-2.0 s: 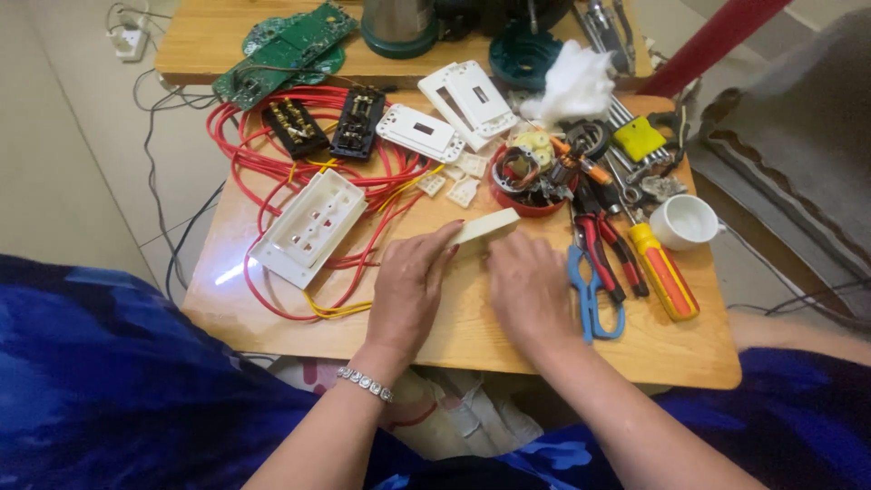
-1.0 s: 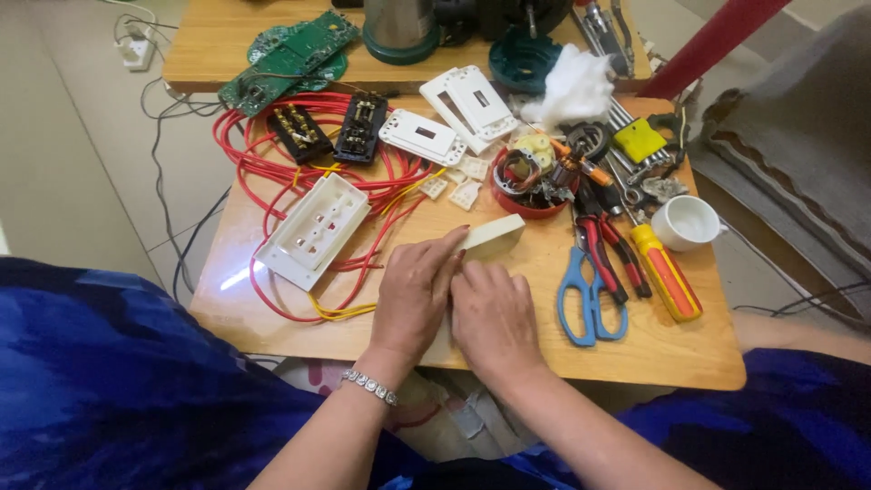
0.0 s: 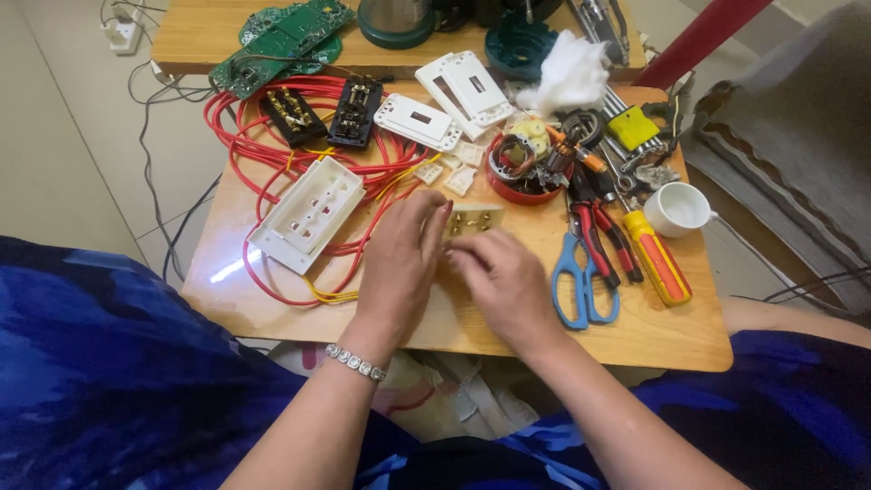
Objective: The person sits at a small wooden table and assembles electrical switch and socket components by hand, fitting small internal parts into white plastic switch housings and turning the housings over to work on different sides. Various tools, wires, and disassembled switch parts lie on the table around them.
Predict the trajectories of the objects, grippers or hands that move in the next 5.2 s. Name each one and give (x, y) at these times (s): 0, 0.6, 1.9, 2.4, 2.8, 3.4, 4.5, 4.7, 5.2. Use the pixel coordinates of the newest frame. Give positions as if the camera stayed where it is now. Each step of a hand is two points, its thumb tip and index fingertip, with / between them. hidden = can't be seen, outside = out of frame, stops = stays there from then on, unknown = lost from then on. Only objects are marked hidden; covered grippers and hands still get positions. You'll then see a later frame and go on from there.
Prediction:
cream plastic socket housing with brass contacts: (471, 225) (462, 218) (487, 220) (492, 221) stops
left hand: (449, 211)/(448, 200) (468, 252)/(444, 170) (482, 253)/(476, 189) (477, 253)/(479, 196) (480, 254)/(483, 195) (478, 259)/(483, 198) (478, 259)/(485, 200) (476, 266)/(483, 202) (477, 254)/(492, 199)
right hand: (454, 256)/(447, 249) (481, 256)/(471, 246) (494, 254)/(493, 249) (496, 269)/(493, 256) (489, 265)/(486, 259) (491, 272)/(486, 257) (487, 268)/(480, 258) (493, 267)/(485, 261) (485, 272)/(480, 259)

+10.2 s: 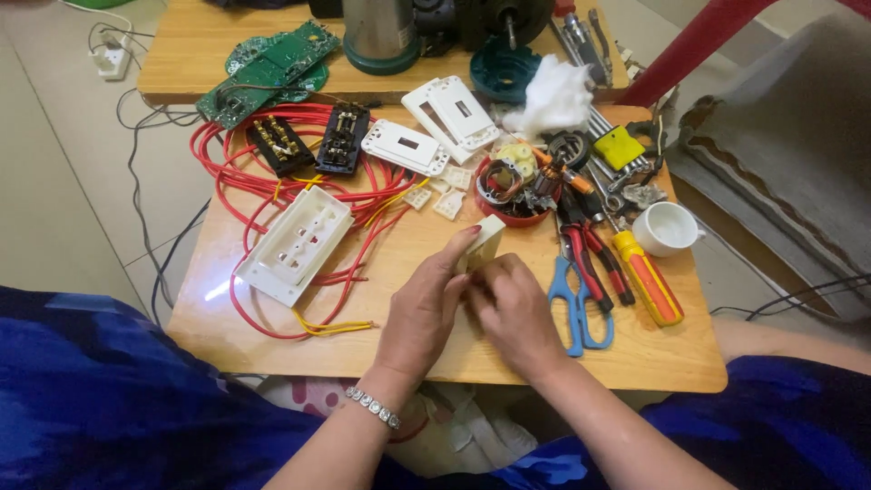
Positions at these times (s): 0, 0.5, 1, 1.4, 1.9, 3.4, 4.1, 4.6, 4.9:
cream plastic socket housing with brass contacts: (480, 245) (479, 246) (479, 248) (482, 245) (483, 246) (478, 245) (486, 243) (451, 237) (443, 236)
small white cotton wad: hidden (468, 292) hidden hidden hidden hidden hidden (474, 273) (482, 254)
left hand: (465, 278)/(475, 228) (464, 279)/(469, 229) (467, 279)/(472, 226) (467, 277)/(474, 227) (466, 278)/(477, 227) (466, 278)/(467, 224) (470, 278)/(483, 233) (446, 269)/(429, 208) (436, 259)/(411, 205)
right hand: (467, 287)/(473, 282) (462, 300)/(466, 286) (472, 288)/(473, 275) (475, 286)/(474, 279) (467, 292)/(470, 284) (465, 289)/(471, 285) (460, 287)/(474, 286) (478, 281)/(484, 276) (485, 269)/(490, 259)

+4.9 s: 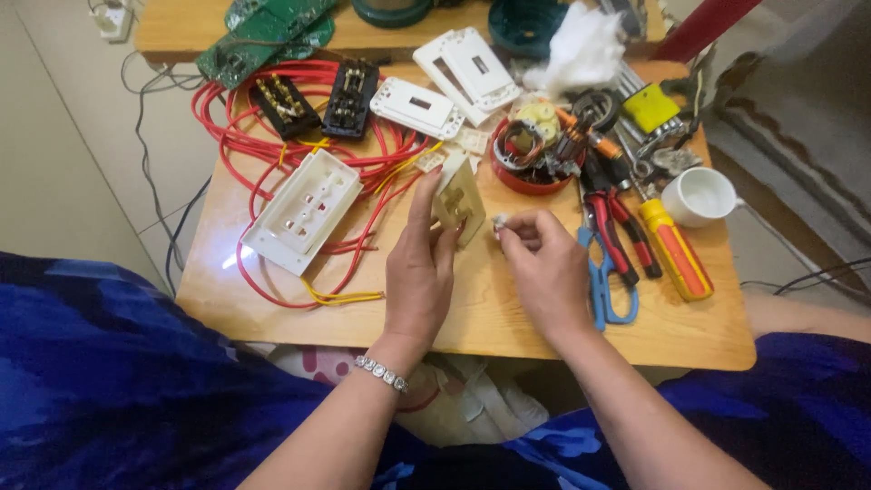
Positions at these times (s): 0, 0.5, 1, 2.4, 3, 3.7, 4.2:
cream plastic socket housing with brass contacts: (459, 201) (458, 201) (456, 205) (467, 204) (469, 205) (440, 197) (443, 200)
small white cotton wad: (499, 222) (474, 231) (464, 251) hidden hidden (493, 211) (474, 209)
left hand: (451, 227)/(425, 168) (452, 226)/(424, 171) (447, 224)/(413, 165) (457, 232)/(450, 173) (458, 239)/(450, 180) (438, 215)/(378, 165) (449, 215)/(404, 156)
right hand: (502, 238)/(508, 227) (476, 235)/(476, 225) (468, 262)/(472, 253) (465, 257)/(465, 243) (462, 257)/(467, 250) (500, 224)/(501, 216) (480, 219)/(487, 210)

